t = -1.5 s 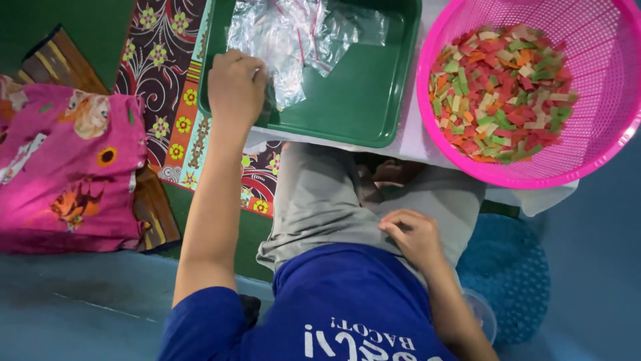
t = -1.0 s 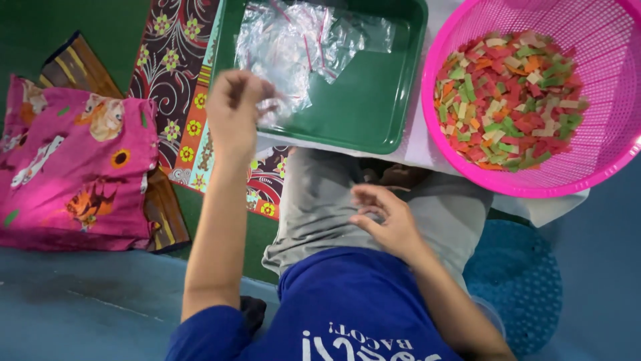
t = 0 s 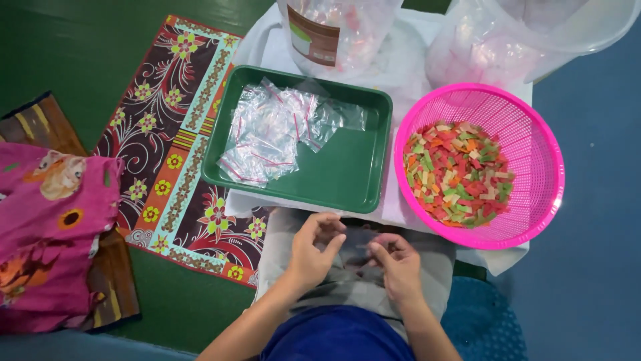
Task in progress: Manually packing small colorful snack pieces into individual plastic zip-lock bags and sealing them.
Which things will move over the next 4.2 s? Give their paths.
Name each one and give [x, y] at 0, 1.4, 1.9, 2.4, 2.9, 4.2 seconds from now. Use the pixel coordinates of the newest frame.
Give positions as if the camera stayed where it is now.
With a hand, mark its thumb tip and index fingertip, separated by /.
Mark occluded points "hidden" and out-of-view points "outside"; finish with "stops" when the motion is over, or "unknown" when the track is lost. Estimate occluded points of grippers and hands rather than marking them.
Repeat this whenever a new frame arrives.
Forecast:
small clear zip-lock bag: [356, 246] [351, 248] [350, 266] [361, 267] [349, 237] [335, 192]
left hand: [341, 240]/[337, 218] [343, 255]/[340, 250] [336, 277]/[335, 271] [346, 263]/[349, 261] [339, 245]/[341, 239] [331, 200]/[331, 197]
right hand: [375, 248]/[376, 242] [358, 260]/[361, 254] [357, 269]/[362, 264] [369, 277]/[373, 268] [421, 199]/[422, 181] [446, 182]/[443, 172]

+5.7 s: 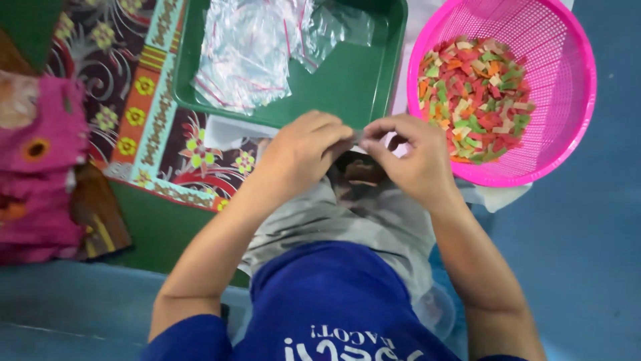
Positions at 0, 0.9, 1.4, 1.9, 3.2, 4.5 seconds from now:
small clear zip-lock bag: [358, 138] [366, 168] hidden hidden hidden hidden
small clear zip-lock bag: [319, 42] [319, 42] [319, 42] [319, 42] [364, 179] [364, 177]
left hand: [350, 143]/[353, 136] [361, 164]/[364, 163] unknown
right hand: [364, 144]/[366, 131] [377, 160]/[379, 164] [373, 184]/[377, 169] [352, 192]/[352, 192] [372, 182]/[377, 174] [363, 189]/[368, 185]

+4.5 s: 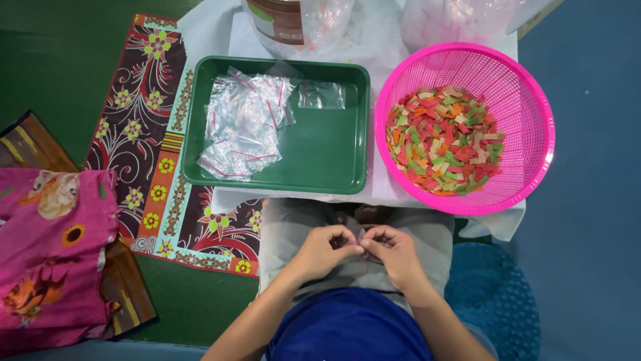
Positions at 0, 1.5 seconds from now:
small clear zip-lock bag: [355, 232] [336, 206]
left hand: [357, 250]/[353, 248] [327, 224]/[329, 219]
right hand: [359, 242]/[364, 238] [416, 164]/[418, 151]

